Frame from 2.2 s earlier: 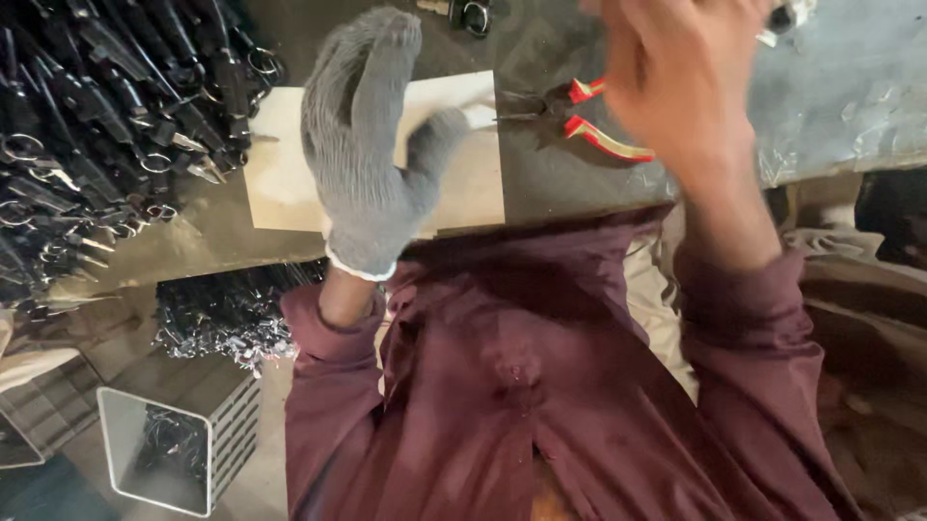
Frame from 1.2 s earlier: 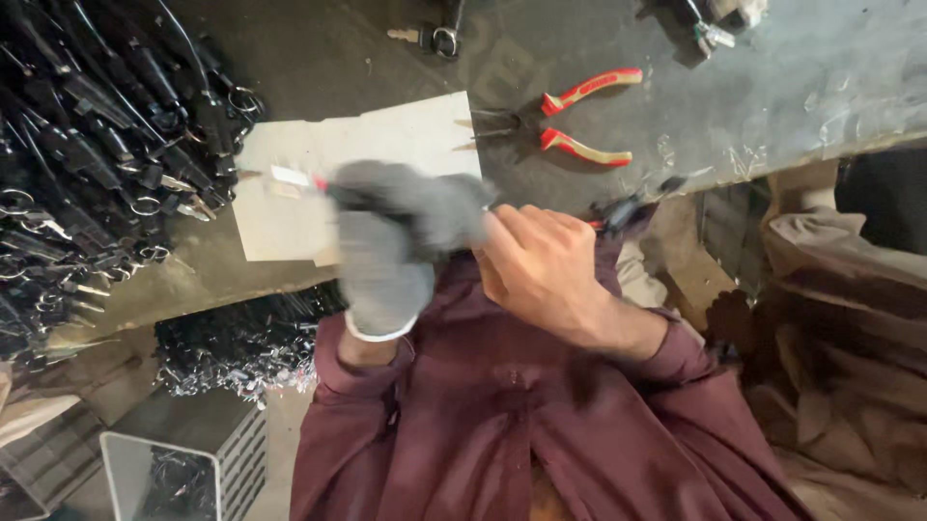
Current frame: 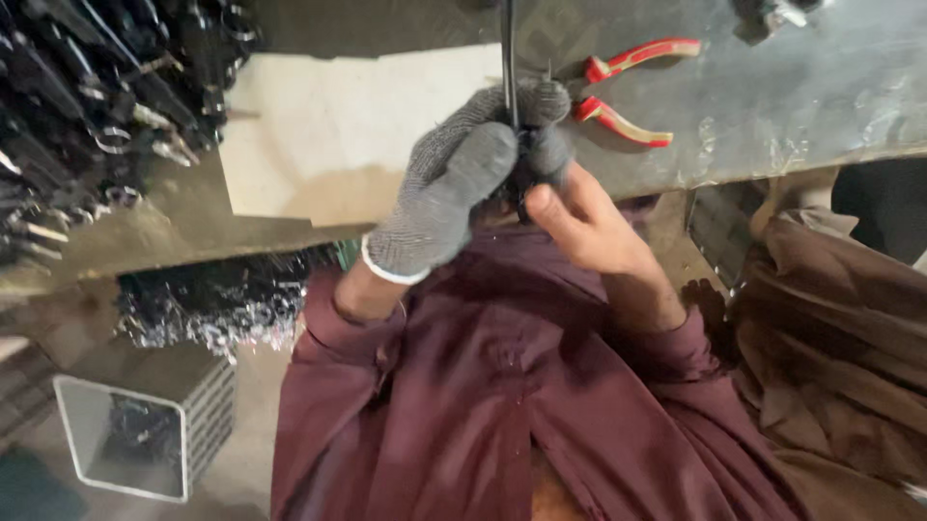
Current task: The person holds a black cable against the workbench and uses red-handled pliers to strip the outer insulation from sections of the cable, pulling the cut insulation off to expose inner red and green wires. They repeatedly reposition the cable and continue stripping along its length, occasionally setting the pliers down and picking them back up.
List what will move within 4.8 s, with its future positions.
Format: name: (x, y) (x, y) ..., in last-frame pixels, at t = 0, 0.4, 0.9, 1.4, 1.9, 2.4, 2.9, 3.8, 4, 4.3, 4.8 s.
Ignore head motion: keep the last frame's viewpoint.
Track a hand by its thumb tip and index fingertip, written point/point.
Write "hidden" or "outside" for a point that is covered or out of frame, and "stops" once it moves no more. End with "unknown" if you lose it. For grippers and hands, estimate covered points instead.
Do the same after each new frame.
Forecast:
red-handled pliers: (591, 90) (591, 90) (591, 90) (591, 90) (591, 90) (591, 90) (695, 122) (569, 174) (580, 182) (580, 191) (568, 196)
black cable with key switch: (510, 51) (365, 214) (345, 168) (554, 53) (513, 91) (515, 32) (653, 76) (636, 89) (660, 101) (669, 108) (631, 98)
left hand: (496, 151)/(530, 119) (549, 203)/(537, 160) (548, 181)/(523, 149) (542, 183)/(526, 126) (535, 266)/(561, 209) (528, 153)/(533, 98) (545, 200)/(557, 147) (553, 225)/(522, 135) (553, 215)/(521, 130) (555, 225)/(527, 136) (525, 202)/(521, 147)
right hand: (534, 180)/(525, 136) (556, 188)/(555, 123) (554, 192)/(558, 140) (553, 164)/(539, 172) (557, 233)/(515, 190) (527, 203)/(571, 103) (600, 141)/(610, 114) (558, 176)/(561, 146) (551, 168)/(581, 156) (564, 191)/(578, 172) (553, 200)/(568, 168)

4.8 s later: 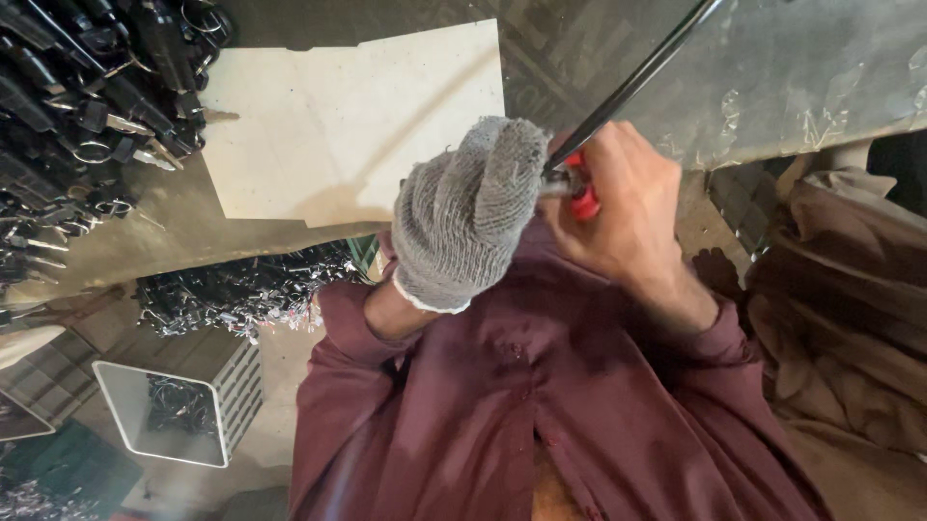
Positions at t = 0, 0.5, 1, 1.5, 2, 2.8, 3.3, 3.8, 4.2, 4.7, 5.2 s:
red-handled pliers: (575, 182) (592, 177) (603, 64) stops
black cable with key switch: (645, 72) (718, 169) hidden hidden hidden hidden hidden hidden hidden hidden hidden
black cable with key switch: hidden hidden hidden hidden (501, 177) (752, 267) (515, 272) (401, 182) (369, 129) (396, 90) (480, 56)
left hand: (529, 190)/(521, 136) (556, 260)/(572, 161) (223, 87)/(78, 13) (466, 66)/outside (501, 146)/(493, 109) (639, 292)/(621, 201) (552, 221)/(570, 244) (546, 181)/(526, 139) (568, 193)/(560, 139) (552, 169)/(534, 128) (566, 171)/(537, 106)
right hand: (560, 184)/(575, 150) (501, 176)/(563, 146) (555, 64)/(607, 6) outside (515, 253)/(475, 246) (834, 345)/(754, 307) outside (566, 163)/(574, 109) (568, 184)/(570, 132) (546, 171)/(553, 121) (563, 158)/(541, 148)

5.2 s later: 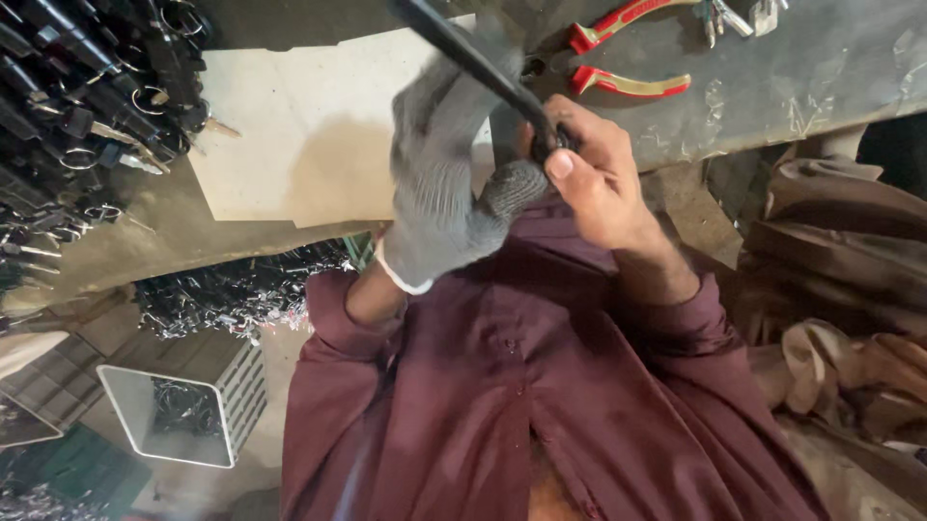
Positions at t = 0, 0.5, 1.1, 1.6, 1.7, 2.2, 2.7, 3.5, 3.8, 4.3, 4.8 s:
red-handled pliers: (585, 58) (585, 58) (585, 58) (695, 62) (665, 122) (562, 151) (561, 168) (561, 155) (551, 151) (558, 76) (558, 76)
black cable with key switch: (463, 52) (344, 150) (459, 27) (625, 63) (618, 64) (627, 60) (613, 67) (701, 115) (621, 93) hidden hidden
left hand: (552, 166)/(520, 101) (510, 243)/(520, 202) (494, 126)/(498, 84) (512, 187)/(527, 147) (494, 210)/(509, 149) (501, 246)/(499, 179) (521, 197)/(491, 127) (537, 253)/(549, 161) (518, 200)/(508, 99) (298, 84)/(136, 1) (481, 104)/outside
right hand: (550, 153)/(529, 143) (532, 224)/(481, 185) (482, 221)/(540, 94) (582, 132)/(596, 87) (593, 151)/(580, 139) (509, 151)/(563, 123) (528, 150)/(565, 136) (507, 162)/(558, 149) (527, 139)/(542, 104) unknown

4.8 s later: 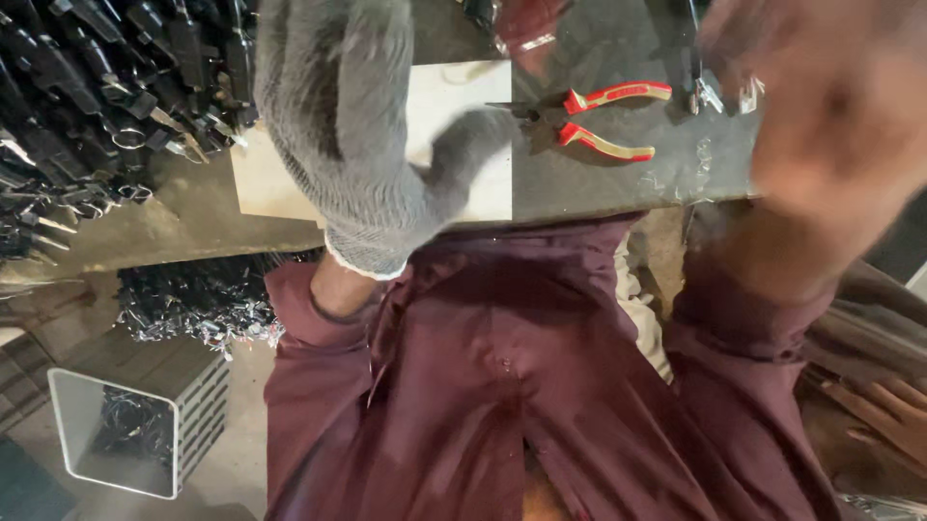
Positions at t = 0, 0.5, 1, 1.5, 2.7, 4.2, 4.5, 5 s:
red-handled pliers: (572, 117) (572, 117) (572, 117) (572, 117) (572, 117) (572, 117) (572, 117) (659, 133)
black cable with key switch: hidden (689, 128) (442, 209) (713, 303) (346, 217) (508, 106) (502, 69) (583, 131)
left hand: (505, 129)/(409, 22) (518, 186)/(533, 155) (354, 204)/(371, 184) (618, 331)/(636, 319) (525, 221)/(498, 171) (536, 220)/(543, 197) (515, 171)/(518, 123) (505, 208)/(521, 169)

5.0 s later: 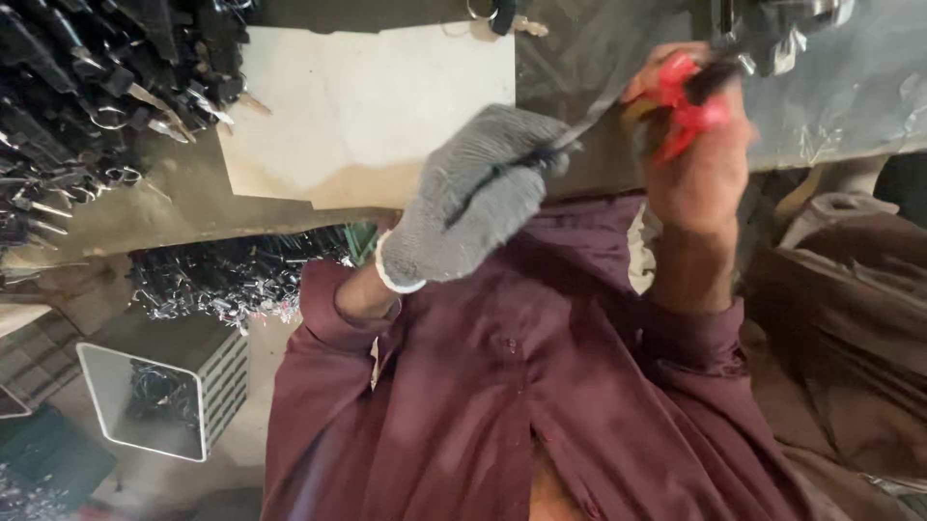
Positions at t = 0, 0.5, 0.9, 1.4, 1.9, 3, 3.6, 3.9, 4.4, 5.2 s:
red-handled pliers: (692, 98) (581, 166) (568, 165) (586, 185) (577, 182) (618, 83) stops
black cable with key switch: (605, 98) (680, 106) (596, 73) (655, 94) (672, 92) hidden hidden hidden hidden hidden
black cable with key switch: hidden hidden hidden hidden hidden hidden (623, 61) (396, 273) (418, 133) (470, 46)
left hand: (515, 187)/(534, 143) (531, 234)/(528, 155) (534, 220)/(509, 124) (532, 201)/(528, 136) (532, 211)/(531, 129) (420, 81)/outside (523, 155)/(540, 138) (506, 135)/(534, 136) (498, 233)/(503, 229) (498, 148)/(518, 103)
right hand: (575, 155)/(601, 117) (527, 147)/(577, 135) (550, 171)/(573, 137) (554, 172)/(590, 158) (545, 180)/(577, 162) unknown

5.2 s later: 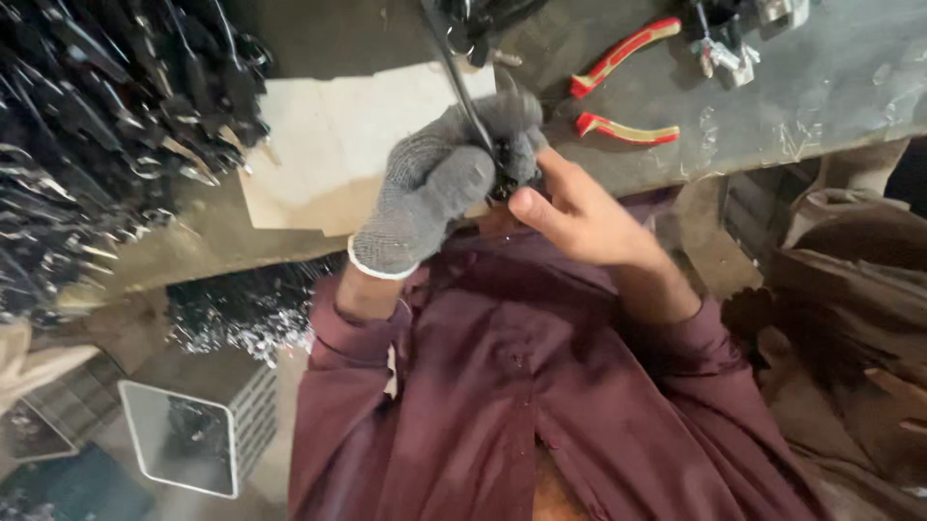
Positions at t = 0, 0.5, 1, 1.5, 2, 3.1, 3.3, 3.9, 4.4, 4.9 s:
red-handled pliers: (587, 104) (587, 104) (587, 104) (587, 104) (587, 104) (573, 169) (569, 169) (578, 192) (576, 190) (593, 205)
black cable with key switch: (456, 80) (361, 187) (416, 105) (426, 104) (501, 85) (642, 102) (644, 103) (614, 107) (618, 109) (662, 120)
left hand: (487, 168)/(505, 126) (521, 200)/(509, 160) (555, 190)/(526, 134) (542, 213)/(550, 164) (550, 196)/(549, 168) (516, 232)/(526, 163) (529, 257)/(525, 169) (524, 213)/(501, 151) (523, 231)/(525, 155) (546, 243)/(527, 176)
right hand: (520, 187)/(495, 156) (567, 188)/(558, 137) (561, 185)/(553, 138) (543, 196)/(517, 179) (554, 206)/(526, 161) (529, 173)/(572, 143) (511, 161)/(566, 136) (560, 196)/(576, 165) (545, 185)/(559, 163) (556, 193)/(591, 183)

